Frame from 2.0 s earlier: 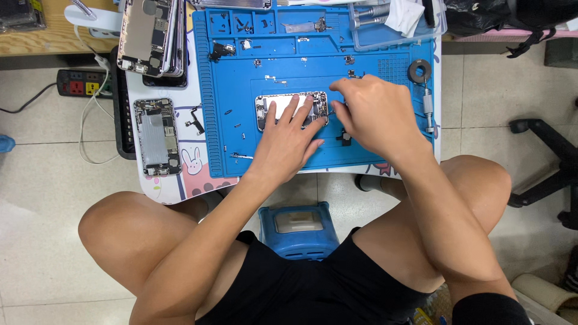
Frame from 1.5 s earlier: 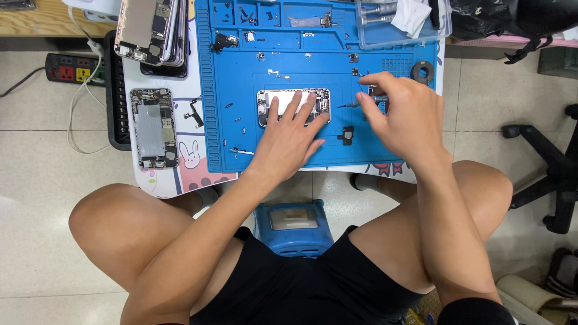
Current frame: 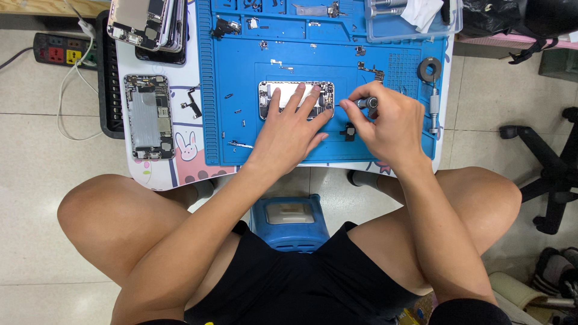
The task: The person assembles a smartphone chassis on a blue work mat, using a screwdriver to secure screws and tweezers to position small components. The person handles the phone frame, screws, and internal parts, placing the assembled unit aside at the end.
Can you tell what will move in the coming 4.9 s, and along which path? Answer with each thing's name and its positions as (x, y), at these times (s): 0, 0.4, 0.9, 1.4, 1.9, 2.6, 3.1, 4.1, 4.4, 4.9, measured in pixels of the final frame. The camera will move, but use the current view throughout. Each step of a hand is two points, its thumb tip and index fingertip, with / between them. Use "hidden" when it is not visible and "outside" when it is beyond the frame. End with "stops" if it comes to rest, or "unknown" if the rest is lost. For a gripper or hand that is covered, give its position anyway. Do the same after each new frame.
blue-handled screwdriver: (363, 103) (424, 86) (430, 98) (425, 104) stops
silver screwdriver: (434, 107) (434, 107) (434, 107) (445, 100) (471, 101) (379, 91) (355, 94) (352, 98) (343, 98) hidden
right hand: (348, 100)/(354, 101) (417, 81)/(419, 82) (423, 110)/(427, 113) (436, 101)/(442, 109) (454, 104)/(461, 99) (360, 96)/(370, 92) (351, 97)/(359, 93) (335, 98)/(351, 86) (351, 98)/(351, 90) (340, 94)/(340, 86)

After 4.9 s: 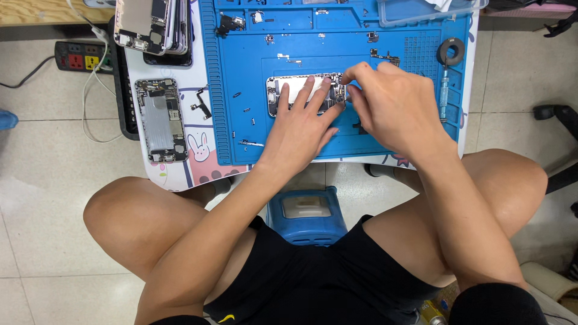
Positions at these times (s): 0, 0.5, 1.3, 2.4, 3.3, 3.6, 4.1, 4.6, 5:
silver screwdriver: hidden hidden hidden (349, 100) (371, 100) (390, 93) (403, 93) (385, 98) (468, 54)
right hand: (351, 86)/(351, 78) (351, 77)/(355, 79) (354, 80)/(355, 78) (355, 83)/(360, 84) (358, 97)/(363, 83) (374, 92)/(381, 71) (390, 90)/(399, 70) (370, 99)/(378, 76) (441, 43)/(455, 40)

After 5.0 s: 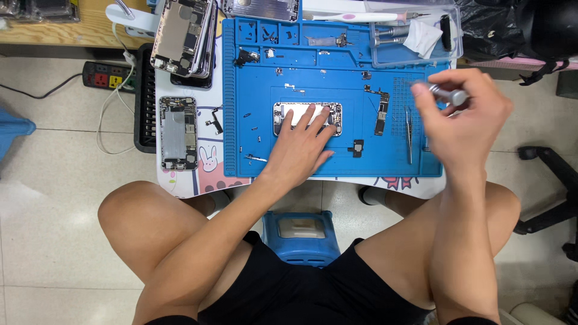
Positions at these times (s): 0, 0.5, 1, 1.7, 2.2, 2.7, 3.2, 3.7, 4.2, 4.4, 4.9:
silver screwdriver: (440, 92) (495, 70) (537, 66) (550, 94) (497, 107) (388, 113) (385, 103) (389, 115) stops
left hand: (333, 152)/(334, 126) (348, 95)/(347, 93) (342, 63)/(341, 73) (350, 72)/(347, 76) (381, 91)/(379, 95) (329, 114)/(335, 121) (321, 107)/(330, 114) (332, 117)/(342, 119) (333, 116)/(342, 116) (333, 117)/(342, 116) (334, 122)/(345, 117)
right hand: (418, 83)/(429, 81) (505, 56)/(501, 60) (550, 52)/(541, 59) (548, 76)/(548, 79) (517, 90)/(499, 99) (380, 111)/(379, 106) (396, 99)/(368, 100) (365, 113)/(370, 111) (364, 109)/(368, 108) stops

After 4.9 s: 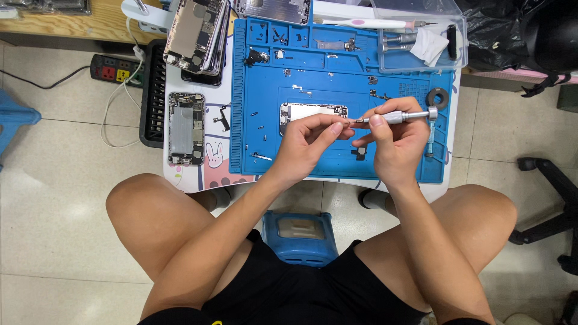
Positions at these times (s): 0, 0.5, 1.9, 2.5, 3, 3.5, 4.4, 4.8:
silver screwdriver: (396, 117) (396, 117) (387, 116) (370, 128) stops
left hand: (343, 126)/(353, 121) (344, 126)/(353, 120) (330, 141)/(336, 132) stops
right hand: (374, 114)/(378, 113) (374, 113)/(377, 113) (372, 114)/(373, 114) (354, 128)/(359, 128) stops

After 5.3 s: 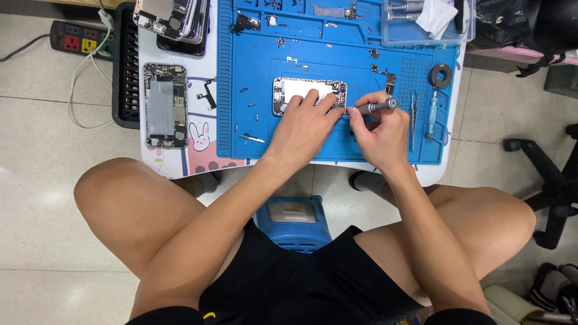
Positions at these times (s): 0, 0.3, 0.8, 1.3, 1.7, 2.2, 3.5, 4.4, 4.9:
silver screwdriver: (370, 107) (368, 108) (364, 109) (351, 112) (353, 113) (352, 112) hidden (349, 96) (351, 104)
left hand: (329, 124)/(337, 112) (329, 123)/(337, 112) (330, 125)/(336, 112) (329, 126)/(339, 112) (328, 126)/(337, 112) (329, 126)/(337, 111) (333, 128)/(339, 112) (330, 138)/(336, 115) (326, 142)/(332, 118)
right hand: (353, 109)/(360, 107) (351, 109)/(357, 108) (347, 110)/(362, 91) (355, 103)/(350, 94) (359, 99)/(358, 90) (359, 104)/(356, 92) (355, 105)/(357, 100) (353, 97)/(354, 95) (355, 98)/(354, 90)

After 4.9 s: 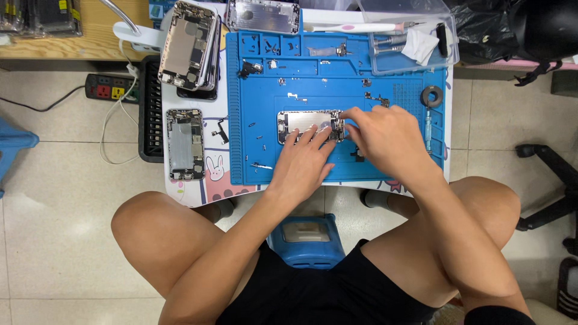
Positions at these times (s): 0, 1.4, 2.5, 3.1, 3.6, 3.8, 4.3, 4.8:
silver screwdriver: (349, 131) (357, 141) (378, 135) (408, 121) (448, 127) (444, 125) (439, 120) (439, 120)
left hand: (330, 166)/(334, 144) (330, 165)/(336, 142) (330, 158)/(339, 138) (324, 155)/(338, 138) (331, 156)/(344, 135) (331, 155)/(343, 135) (338, 159)/(342, 138) (339, 160)/(340, 135)
right hand: (351, 126)/(350, 119) (352, 145)/(349, 130) (367, 133)/(369, 129) (408, 124)/(408, 112) (445, 128)/(448, 117) (442, 125)/(446, 115) (440, 125)/(444, 121) (430, 133)/(441, 136)

